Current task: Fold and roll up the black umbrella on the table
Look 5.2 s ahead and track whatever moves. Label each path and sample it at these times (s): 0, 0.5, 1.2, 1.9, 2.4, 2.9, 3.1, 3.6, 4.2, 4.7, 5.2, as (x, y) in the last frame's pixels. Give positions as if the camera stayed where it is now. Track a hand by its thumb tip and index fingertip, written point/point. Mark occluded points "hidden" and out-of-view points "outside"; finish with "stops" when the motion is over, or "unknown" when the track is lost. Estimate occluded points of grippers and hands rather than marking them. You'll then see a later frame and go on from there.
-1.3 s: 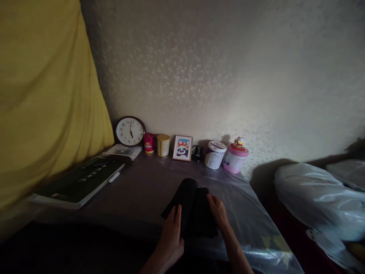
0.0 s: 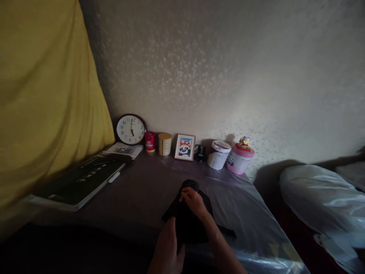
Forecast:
black folding umbrella: (187, 211) (188, 208) (186, 206) (191, 204) (192, 211) (192, 209) (194, 210) (194, 213) (191, 212) (191, 211) (191, 209)
left hand: (176, 243)/(176, 219) (181, 241)/(189, 216) (171, 235)/(184, 210) (168, 232)/(172, 196) (174, 243)/(175, 203) (178, 241)/(181, 207) (179, 241)/(184, 206) (177, 243)/(184, 209) unknown
right hand: (184, 192)/(181, 191) (183, 205)/(177, 206) (196, 187)/(193, 181) (213, 196)/(209, 194) unknown

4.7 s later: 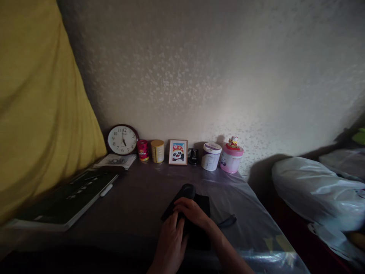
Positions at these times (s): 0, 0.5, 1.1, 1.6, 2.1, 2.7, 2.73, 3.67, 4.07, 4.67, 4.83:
left hand: (183, 232)/(185, 218) (178, 247)/(183, 219) (173, 251)/(183, 217) (171, 253)/(182, 217) (171, 253)/(180, 216) (171, 246)/(177, 214) (170, 246)/(177, 215) (167, 251)/(175, 222) (165, 253)/(173, 216) (166, 244)/(167, 212) (166, 251)/(170, 216)
right hand: (178, 207)/(173, 206) (179, 205)/(175, 205) (205, 186)/(202, 186) (209, 204)/(207, 210) (200, 195)/(197, 195) (186, 186)/(186, 184) (185, 186)/(185, 184) (190, 189)/(189, 187) (196, 194)/(197, 195) (207, 198)/(206, 208) (208, 200)/(209, 211)

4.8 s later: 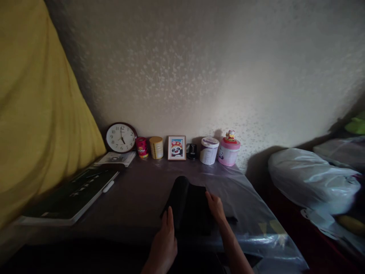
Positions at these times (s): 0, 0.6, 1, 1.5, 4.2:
left hand: (168, 238)/(171, 207) (168, 237)/(178, 209) (167, 239)/(175, 214) (171, 231)/(170, 215) (170, 237)/(175, 204)
right hand: (207, 191)/(207, 201) (196, 182)/(197, 192) (181, 181)/(180, 184) (173, 187)/(170, 191) (203, 192)/(202, 199)

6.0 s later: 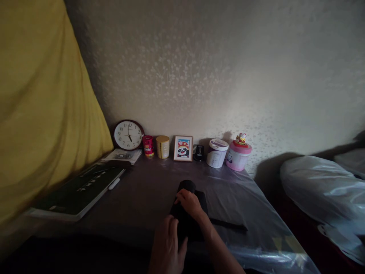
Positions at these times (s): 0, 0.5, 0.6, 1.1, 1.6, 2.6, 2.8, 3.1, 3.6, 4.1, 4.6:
left hand: (180, 236)/(177, 220) (177, 241)/(183, 212) (177, 246)/(183, 213) (171, 241)/(181, 211) (170, 240)/(176, 206) (170, 240)/(172, 207) (170, 241)/(175, 208) (170, 242)/(176, 209) (171, 244)/(180, 214) (172, 239)/(170, 217) (175, 238)/(180, 217)
right hand: (179, 194)/(176, 200) (179, 206)/(174, 209) (181, 200)/(175, 202) (195, 183)/(192, 181) (208, 197)/(203, 197) (202, 195)/(201, 199) (202, 194)/(201, 197) (197, 189)/(195, 193) unknown

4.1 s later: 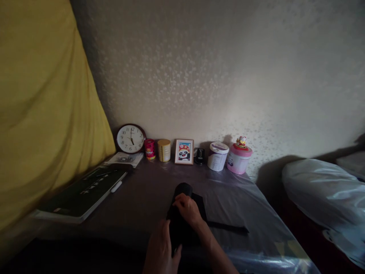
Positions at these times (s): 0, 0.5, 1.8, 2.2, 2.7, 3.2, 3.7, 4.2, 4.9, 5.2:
left hand: (173, 242)/(172, 220) (176, 241)/(181, 220) (170, 241)/(179, 214) (173, 245)/(178, 213) (169, 248)/(175, 215) (171, 242)/(173, 213) (170, 243)/(175, 216) (169, 244)/(171, 222) stops
right hand: (178, 201)/(174, 201) (174, 209)/(169, 207) (207, 197)/(203, 201) (198, 206)/(199, 201) (183, 201)/(186, 194) (176, 204)/(176, 199) (175, 208)/(170, 206) (178, 198)/(172, 198) (198, 197)/(197, 195) (194, 200)/(196, 194)

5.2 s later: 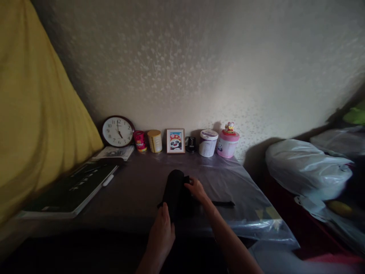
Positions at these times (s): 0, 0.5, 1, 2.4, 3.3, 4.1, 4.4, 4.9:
right hand: (187, 184)/(188, 179) (179, 183)/(180, 177) (176, 183)/(175, 179) (175, 172)/(172, 172) (179, 187)/(178, 184) stops

